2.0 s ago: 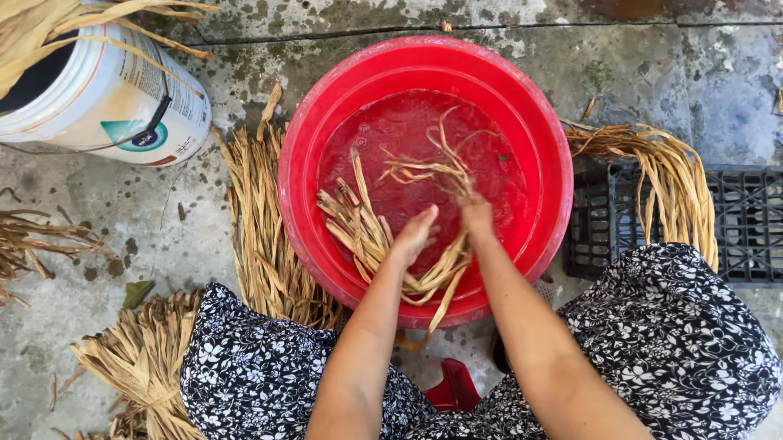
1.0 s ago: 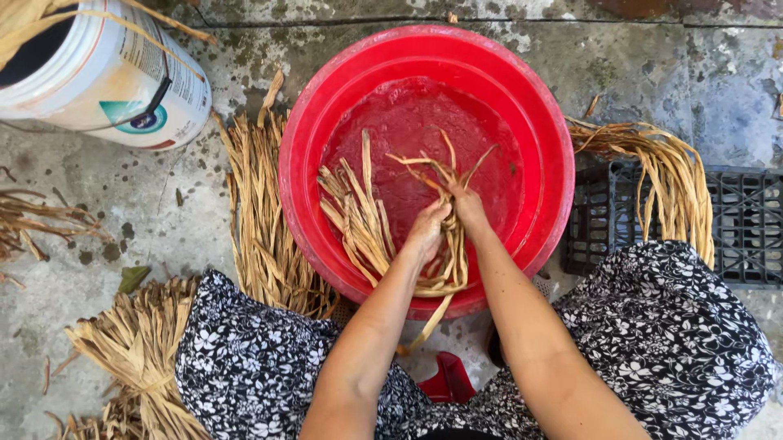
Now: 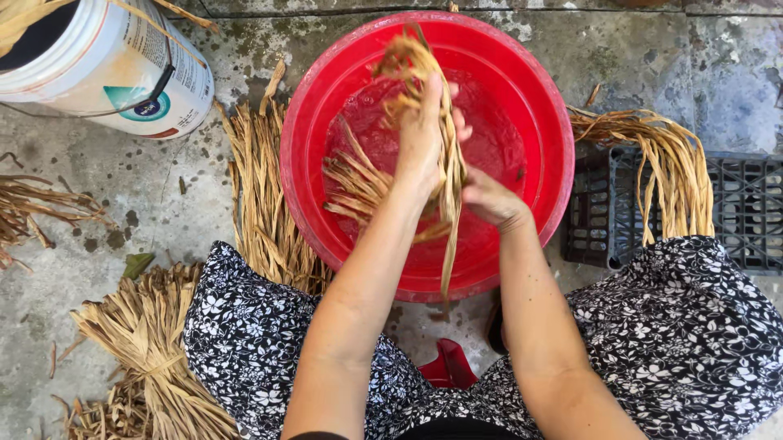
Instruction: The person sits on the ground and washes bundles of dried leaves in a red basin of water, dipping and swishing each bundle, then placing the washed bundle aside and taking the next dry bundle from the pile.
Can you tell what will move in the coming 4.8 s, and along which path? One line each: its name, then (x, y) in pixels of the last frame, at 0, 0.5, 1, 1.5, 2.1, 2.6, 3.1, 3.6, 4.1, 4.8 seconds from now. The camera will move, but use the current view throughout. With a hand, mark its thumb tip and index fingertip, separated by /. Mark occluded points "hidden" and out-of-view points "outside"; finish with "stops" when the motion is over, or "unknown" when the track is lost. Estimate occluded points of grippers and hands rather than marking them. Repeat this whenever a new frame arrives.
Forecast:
bundle of long tan dried leaves: (422, 141) (462, 113) (455, 126) (448, 126) (440, 132) (445, 129) (453, 140) (474, 134) stops
small bunch of tan leaf strips: hidden hidden hidden hidden hidden (234, 94) (330, 148) (370, 157) (402, 181) (256, 132)
right hand: (463, 192)/(432, 159) (453, 93)/(460, 74) (446, 200)/(464, 201) (445, 199)/(445, 198) (440, 173)/(432, 178) (512, 148)/(485, 151) (403, 208)/(411, 205) (372, 176)/(369, 171) (423, 178)/(421, 166) (484, 146)/(485, 126)

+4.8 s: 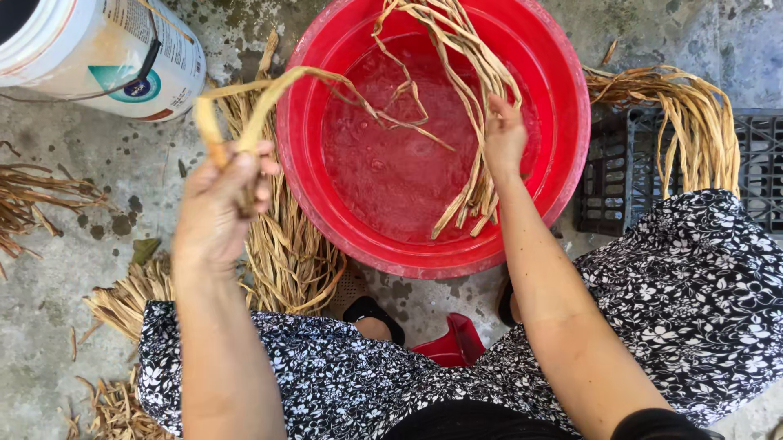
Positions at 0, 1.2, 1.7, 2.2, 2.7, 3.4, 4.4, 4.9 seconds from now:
bundle of long tan dried leaves: (489, 104) (476, 118) (484, 113) (484, 113) (473, 122) (488, 119) stops
small bunch of tan leaf strips: (251, 110) (255, 99) (386, 120) (363, 138) (324, 126) (394, 148) (300, 128) (375, 140)
left hand: (247, 156)/(262, 149) (285, 146)/(300, 143) (396, 172)/(400, 176) (363, 193)/(366, 212) (353, 163)/(354, 168) (403, 196)/(404, 210) (324, 157)/(330, 152) (383, 186)/(385, 177)
right hand: (492, 116)/(492, 93) (460, 157)/(470, 154) (416, 121)/(409, 127) (506, 110)/(492, 124) (435, 183)/(453, 184) (407, 152)/(398, 161) (450, 155)/(440, 159) (385, 169)/(385, 165)

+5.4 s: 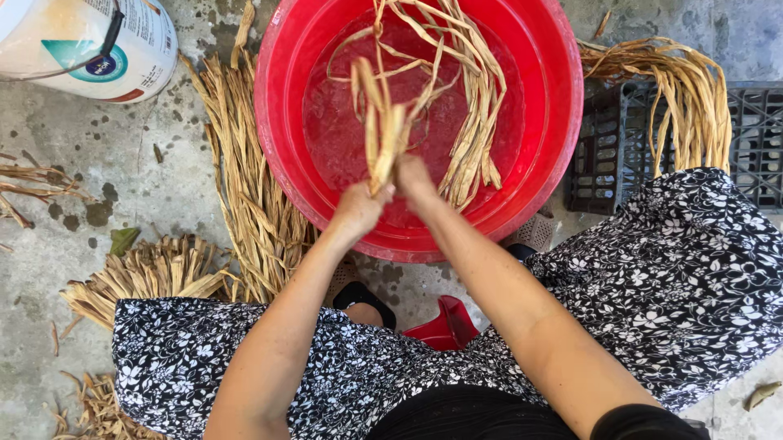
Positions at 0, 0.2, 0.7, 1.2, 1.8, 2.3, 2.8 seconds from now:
bundle of long tan dried leaves: (482, 98) (482, 98) (465, 109) (467, 111) (467, 111) (467, 111) (464, 119)
small bunch of tan leaf strips: (383, 134) (382, 134) (311, 109) (345, 112) (379, 133) (375, 131) (349, 124)
left hand: (392, 184)/(390, 197) (377, 181)/(377, 194) (337, 147)/(339, 144) (371, 164)/(365, 160) (386, 189)/(387, 200) (378, 182)/(381, 192) (379, 175)/(378, 166)
right hand: (396, 146)/(378, 159) (470, 99)/(456, 116) (440, 148)/(457, 141) (365, 160)/(365, 176) (450, 108)/(444, 126) (418, 127)/(412, 133) (465, 121)/(475, 121)

